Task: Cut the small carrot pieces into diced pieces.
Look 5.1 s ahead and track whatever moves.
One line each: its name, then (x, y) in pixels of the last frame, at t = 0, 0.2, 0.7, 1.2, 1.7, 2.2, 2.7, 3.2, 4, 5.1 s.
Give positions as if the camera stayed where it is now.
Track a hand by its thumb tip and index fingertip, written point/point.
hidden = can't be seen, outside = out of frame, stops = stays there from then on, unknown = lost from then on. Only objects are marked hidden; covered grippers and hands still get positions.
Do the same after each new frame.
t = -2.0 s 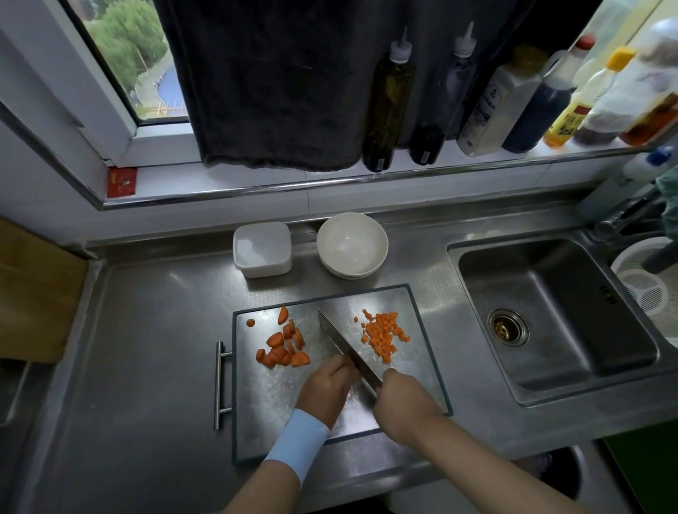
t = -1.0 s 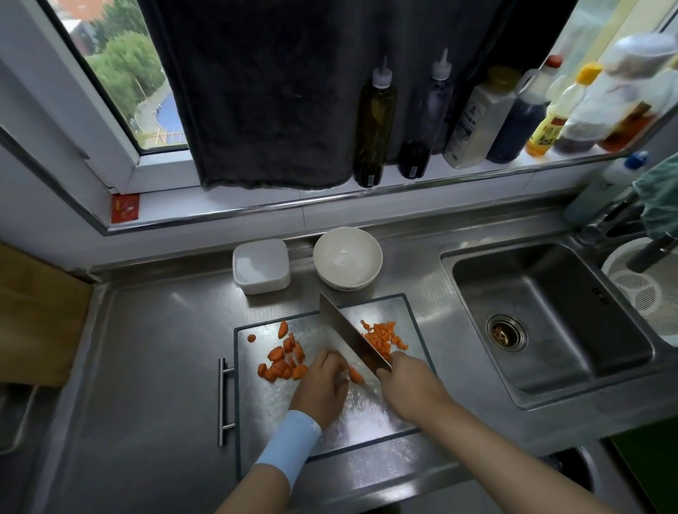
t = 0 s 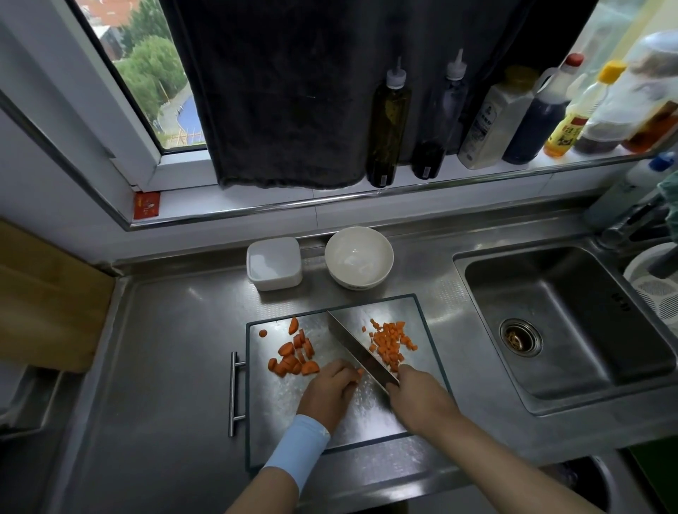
kitchen cleaver: (361, 351) (356, 353) (349, 362) (351, 354) (348, 357) (348, 362) (345, 354) (349, 361) (346, 357) (347, 363)
left hand: (355, 382)/(359, 379) (357, 385)/(360, 381) (357, 385)/(359, 382) (355, 386)/(360, 383) (353, 386)/(358, 383) (354, 386)/(357, 383) (354, 387)/(357, 382) (347, 385)/(353, 382) (349, 384)/(355, 379) (346, 383)/(344, 388)
right hand: (389, 378)/(391, 379) (385, 382)/(389, 386) (388, 394)/(386, 384) (380, 392)/(380, 391) (379, 390)/(382, 389) (384, 398)/(382, 396) (369, 388)/(373, 390) (380, 397)/(383, 397) (372, 395)/(374, 393) (378, 399)/(381, 400)

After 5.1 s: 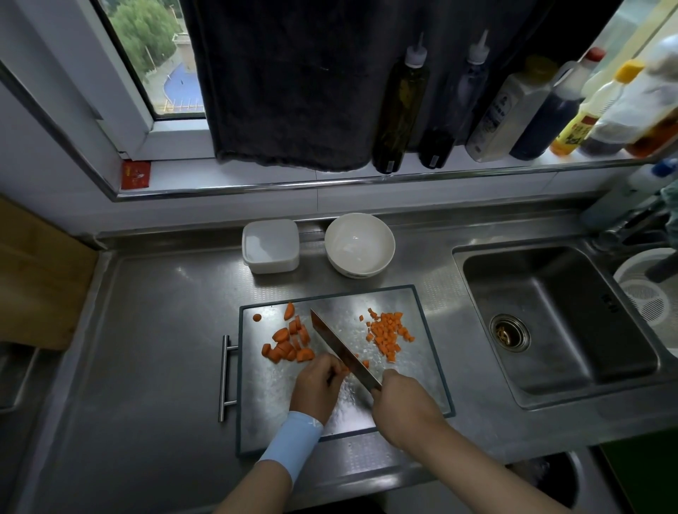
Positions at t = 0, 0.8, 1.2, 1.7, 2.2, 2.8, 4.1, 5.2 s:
kitchen cleaver: (345, 352) (334, 340) (370, 305) (362, 336) (338, 325) (337, 320) (357, 337) (342, 354)
bunch of carrot slices: (345, 370) (341, 370) (360, 352) hidden hidden hidden hidden hidden
bunch of carrot slices: (305, 355) (305, 355) (305, 355) (305, 355) (305, 357) (318, 369) (342, 368) (348, 364)
left hand: (342, 372)/(340, 376) (342, 372)/(340, 376) (347, 338)/(353, 334) (295, 353)/(305, 349) (304, 359)/(305, 340) (297, 341)/(308, 325) (330, 376)/(334, 369) (346, 371)/(350, 364)
right hand: (376, 389)/(379, 390) (359, 376)/(361, 376) (388, 337)/(390, 341) (383, 367)/(386, 371) (357, 353)/(362, 360) (357, 349)/(359, 362) (379, 367)/(383, 368) (379, 387)/(380, 383)

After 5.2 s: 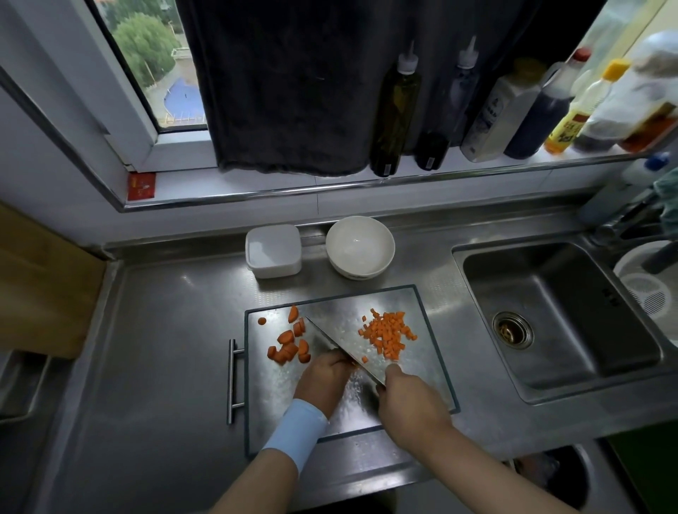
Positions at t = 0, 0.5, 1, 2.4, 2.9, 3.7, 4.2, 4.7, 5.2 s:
kitchen cleaver: (346, 353) (350, 353) (345, 344) (344, 338) (337, 341) (333, 326) (334, 343) (332, 330) (343, 338)
left hand: (350, 371)/(354, 363) (349, 380)/(354, 369) (351, 376)/(355, 372) (336, 364)/(340, 363) (340, 380)/(346, 373) (337, 374)/(342, 371) (336, 361)/(341, 361) (335, 373)/(341, 370) (341, 366)/(347, 361)
right hand: (384, 384)/(384, 380) (385, 389)/(386, 382) (374, 381)/(377, 382) (366, 368)/(369, 373) (367, 373)/(369, 367) (354, 364)/(358, 368) (369, 386)/(368, 376) (354, 370)/(358, 374) (370, 370)/(375, 371)

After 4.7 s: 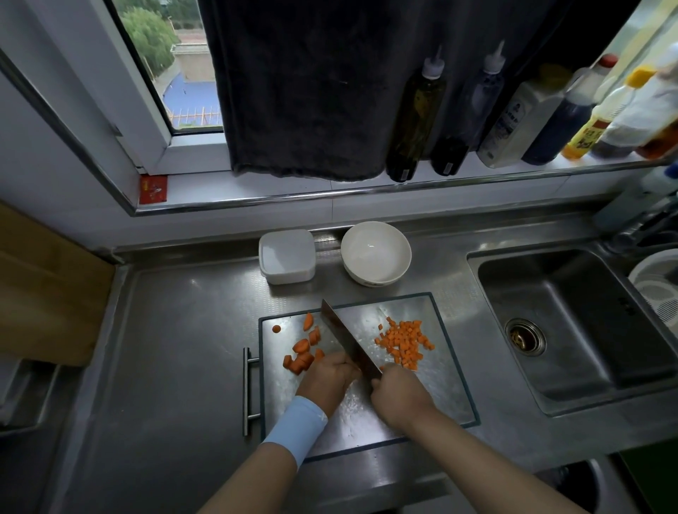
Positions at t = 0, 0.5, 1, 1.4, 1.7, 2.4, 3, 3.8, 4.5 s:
kitchen cleaver: (351, 340) (363, 349) (364, 350) (358, 344) (358, 341) (362, 352) (355, 342) (375, 332) (367, 331)
bunch of carrot slices: hidden hidden hidden hidden hidden hidden hidden (334, 390) (365, 382)
left hand: (353, 384)/(359, 380) (358, 376)/(365, 372) (357, 376)/(365, 372) (358, 373)/(365, 371) (360, 372)/(361, 364) (353, 369)/(359, 367) (354, 364)/(358, 362) (343, 397)/(341, 379) (318, 333)/(316, 327)
right hand: (374, 382)/(378, 386) (392, 383)/(395, 383) (393, 390)/(393, 386) (380, 384)/(384, 385) (384, 382)/(384, 387) (385, 386)/(391, 387) (379, 381)/(382, 382) (395, 368)/(396, 380) (388, 363)/(393, 376)

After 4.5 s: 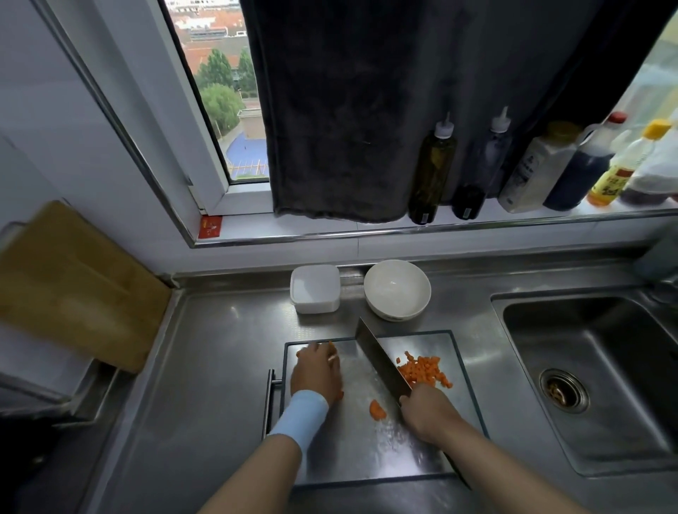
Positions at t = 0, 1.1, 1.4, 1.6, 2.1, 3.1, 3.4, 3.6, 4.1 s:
kitchen cleaver: (382, 360) (392, 374) (392, 377) (384, 389) (379, 402) (397, 367) (398, 374) (388, 379) (383, 385)
left hand: (336, 359)/(335, 353) (365, 398)/(373, 392) (372, 412)/(376, 406) (378, 408)/(378, 405) (379, 415)/(383, 410) (377, 411)/(385, 401) (381, 402)/(384, 397) (382, 403)/(382, 398) (382, 412)/(385, 409)
right hand: (402, 394)/(405, 407) (413, 411)/(418, 427) (413, 413)/(417, 425) (409, 422)/(413, 429) (417, 447)/(416, 438) (417, 404)/(419, 409) (417, 407)/(420, 414) (412, 412)/(414, 417) (409, 417)/(411, 421)

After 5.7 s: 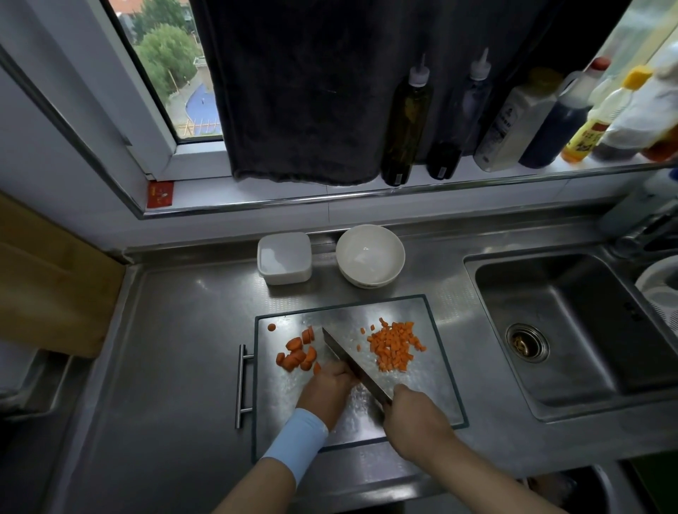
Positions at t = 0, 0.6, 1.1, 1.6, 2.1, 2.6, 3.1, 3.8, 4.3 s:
kitchen cleaver: (357, 368) (347, 355) (355, 366) (369, 341) (361, 343) (354, 336) (352, 336) (354, 358) (349, 361)
carrot chunk: (309, 358) (309, 358) (309, 358) (309, 358) (317, 371) (332, 374) (346, 371) (355, 374) (355, 378)
left hand: (339, 380)/(354, 371) (349, 381)/(356, 378) (348, 403)/(355, 390) (357, 366)/(357, 364) (309, 360)/(321, 359) (333, 371)/(337, 369) (344, 373)/(344, 363) (344, 373)/(350, 369) (346, 393)/(352, 380)
right hand: (389, 403)/(391, 407) (376, 389)/(377, 391) (383, 399)/(385, 404) (389, 372)/(391, 378) (380, 373)/(381, 381) (380, 372)/(379, 385) (376, 369)/(376, 383) (380, 393)/(382, 396) (381, 395)/(383, 395)

